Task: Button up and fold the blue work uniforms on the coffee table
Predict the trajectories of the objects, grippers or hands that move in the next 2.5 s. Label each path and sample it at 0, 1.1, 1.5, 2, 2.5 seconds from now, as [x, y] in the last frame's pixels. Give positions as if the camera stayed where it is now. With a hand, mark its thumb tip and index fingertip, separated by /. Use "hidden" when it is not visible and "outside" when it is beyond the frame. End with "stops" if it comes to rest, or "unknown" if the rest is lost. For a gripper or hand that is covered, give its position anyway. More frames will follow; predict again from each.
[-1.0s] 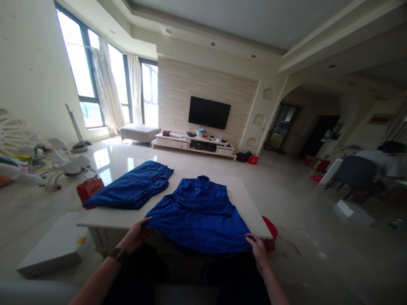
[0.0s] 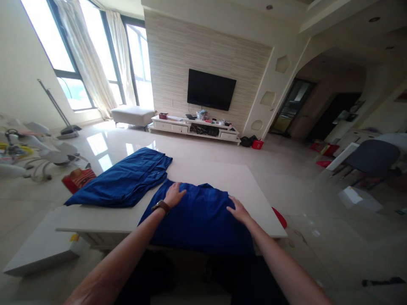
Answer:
dark blue work jacket: [198, 219] [214, 198] [223, 197] [244, 187] [244, 181]
left hand: [184, 188]/[182, 184] [184, 203]/[187, 198] [187, 209]/[190, 207] [185, 240]/[190, 217] [179, 232]/[197, 215]
right hand: [229, 207]/[230, 197] [229, 207]/[235, 201] [230, 223]/[232, 214] [239, 201]/[246, 199] [240, 191]/[245, 190]

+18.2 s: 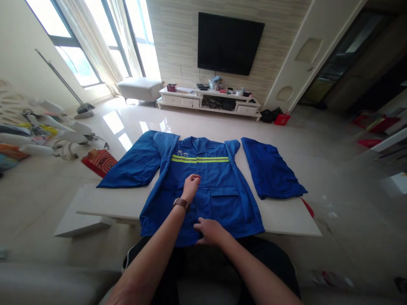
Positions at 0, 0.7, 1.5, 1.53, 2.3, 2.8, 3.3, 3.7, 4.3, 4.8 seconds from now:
blue work jacket with yellow stripes: [201, 188] [200, 183] [204, 181] stops
left hand: [199, 181]/[201, 179] [210, 205]/[208, 201] [208, 194]/[211, 197] [208, 195]/[211, 197] [212, 201]/[214, 203] [207, 205]/[211, 206] [209, 202]/[209, 204] [211, 198]/[207, 203] [212, 201]/[209, 203] [211, 200]/[204, 199]
right hand: [199, 246]/[198, 234] [213, 196]/[214, 194] [211, 193]/[214, 200] [211, 193]/[214, 200] [212, 192]/[214, 195] [211, 194]/[213, 199] [212, 192]/[215, 197] stops

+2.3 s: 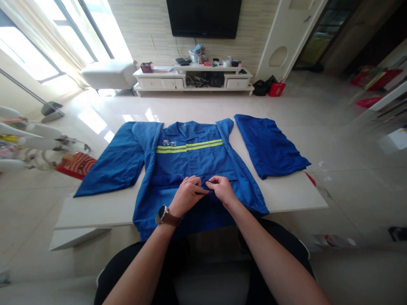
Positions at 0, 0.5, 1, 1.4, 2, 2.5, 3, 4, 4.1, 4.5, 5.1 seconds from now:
left hand: [207, 192]/[209, 193] [203, 196]/[207, 198] [204, 193]/[203, 196] [205, 189]/[202, 195] [207, 192]/[204, 195] [206, 191]/[198, 191] [207, 188]/[204, 185] [209, 185]/[210, 185] [209, 185]/[209, 186] [210, 183]/[208, 191] [206, 188]/[208, 182]
right hand: [205, 182]/[209, 185] [205, 183]/[208, 189] [205, 181]/[210, 187] [205, 181]/[209, 187] [206, 180]/[209, 186] [206, 180]/[208, 187] [207, 178]/[210, 185] [211, 175]/[213, 182] stops

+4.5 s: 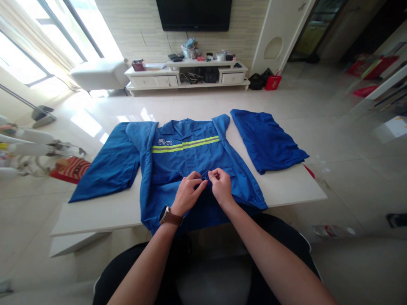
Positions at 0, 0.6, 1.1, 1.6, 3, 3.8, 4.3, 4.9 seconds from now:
left hand: [207, 181]/[206, 190] [204, 186]/[205, 180] [203, 185]/[207, 182] [202, 185]/[206, 183] [205, 184]/[209, 184] [204, 187]/[205, 190] [201, 185]/[201, 183] [204, 184]/[201, 183]
right hand: [209, 171]/[211, 178] [209, 171]/[210, 179] [208, 171]/[210, 179] [208, 172]/[209, 179] [209, 170]/[210, 178] [208, 172]/[209, 180] [207, 172]/[208, 180] [205, 176]/[205, 184]

